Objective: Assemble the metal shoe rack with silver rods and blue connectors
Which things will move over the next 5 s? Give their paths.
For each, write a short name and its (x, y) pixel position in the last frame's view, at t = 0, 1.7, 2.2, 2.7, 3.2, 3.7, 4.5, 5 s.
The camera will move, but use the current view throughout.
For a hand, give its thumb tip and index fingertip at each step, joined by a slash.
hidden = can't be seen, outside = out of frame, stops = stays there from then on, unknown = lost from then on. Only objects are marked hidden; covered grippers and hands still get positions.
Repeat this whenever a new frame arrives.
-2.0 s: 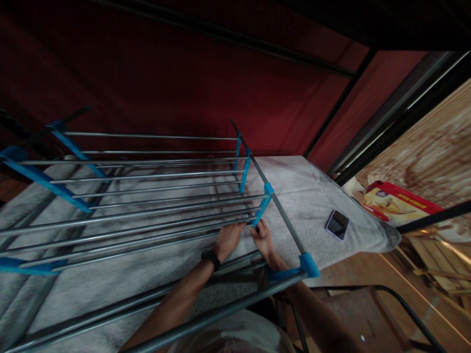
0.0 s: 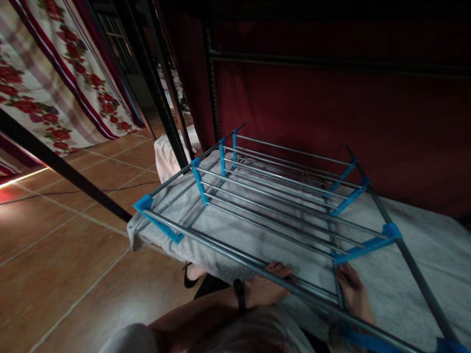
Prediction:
metal shoe rack with blue connectors: (269, 208) hidden hidden (265, 192) (267, 190) (265, 195) (268, 207) (267, 207)
silver metal rod: (254, 272) (251, 255) (244, 252) (245, 253) (248, 266) (240, 294) (222, 292) (222, 293)
silver metal rod: (250, 265) (250, 265) (251, 248) (254, 257) (260, 276) (250, 307) (218, 300) (216, 302)
left hand: (292, 288)/(298, 284) (285, 273)/(290, 270) (281, 268)/(291, 268) (279, 277)/(298, 276) (280, 289)/(301, 289) (280, 333)/(311, 325) (286, 317)/(300, 306) (287, 314)/(297, 302)

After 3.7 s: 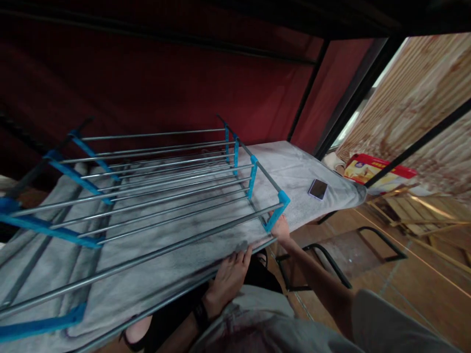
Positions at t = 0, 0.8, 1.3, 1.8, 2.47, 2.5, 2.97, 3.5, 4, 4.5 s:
metal shoe rack with blue connectors: (173, 191) (184, 199) (182, 200) (175, 200) (174, 197) (174, 197) (175, 199) (167, 206) stops
silver metal rod: (191, 283) (183, 292) (187, 291) (180, 286) (180, 287) (180, 287) (180, 275) (201, 267) stops
silver metal rod: (191, 280) (168, 299) (174, 297) (177, 284) (179, 283) (179, 283) (178, 271) hidden hidden hidden
left hand: (239, 272)/(251, 248) (236, 260)/(242, 245) (236, 258)/(240, 245) (232, 253)/(241, 240) (235, 254)/(246, 241) (235, 254)/(246, 241) (238, 250)/(246, 239) (247, 252)/(248, 242) (249, 252)/(250, 240) unknown
right hand: (271, 222)/(268, 217) (274, 227)/(269, 219) (274, 235)/(269, 227) (271, 235)/(266, 228) (273, 236)/(266, 228) (273, 236)/(266, 228) (271, 238)/(266, 228) (255, 267)/(248, 266) (159, 299)/(149, 299) (153, 299)/(147, 296)

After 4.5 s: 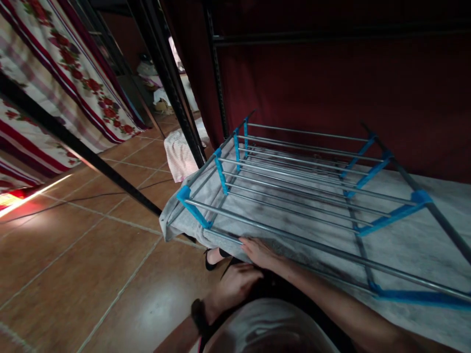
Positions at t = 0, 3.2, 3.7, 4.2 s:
metal shoe rack with blue connectors: (287, 191) hidden (277, 182) (279, 184)
right hand: (242, 248)/(238, 243) (386, 316)/(388, 302) (375, 303)/(375, 282) (374, 310)/(369, 298)

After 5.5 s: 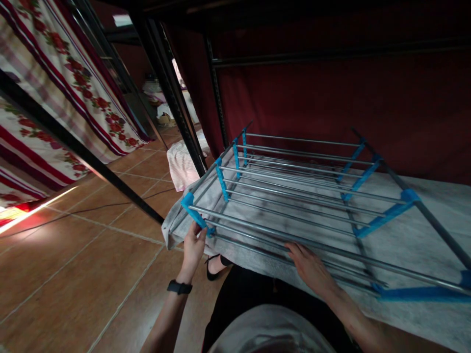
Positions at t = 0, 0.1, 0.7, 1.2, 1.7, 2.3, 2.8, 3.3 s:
metal shoe rack with blue connectors: (287, 198) (287, 199) (285, 199) (284, 199) (284, 199) (292, 194) (303, 187) (303, 187)
silver metal rod: (283, 250) (286, 254) (286, 261) (284, 256) (283, 256) (282, 253) (273, 244) (277, 244)
left hand: (207, 228)/(204, 220) (207, 229)/(204, 220) (207, 229)/(206, 224) (207, 229)/(206, 224) (207, 230)/(206, 223) (207, 230)/(206, 225) (284, 266)/(299, 259) (390, 298)/(390, 290)
right hand: (292, 255)/(283, 250) (291, 260)/(282, 254) (294, 270)/(285, 263) (294, 265)/(286, 258) (293, 266)/(285, 259) (294, 263)/(282, 255) (287, 262)/(281, 253) unknown

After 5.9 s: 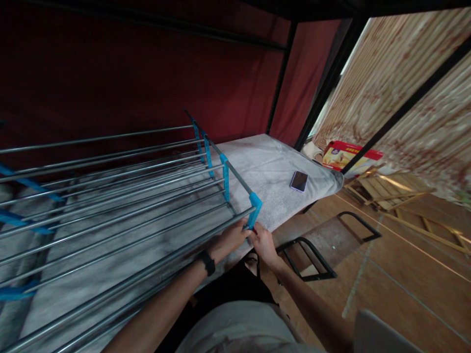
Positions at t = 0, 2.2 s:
metal shoe rack with blue connectors: (136, 201) (129, 212)

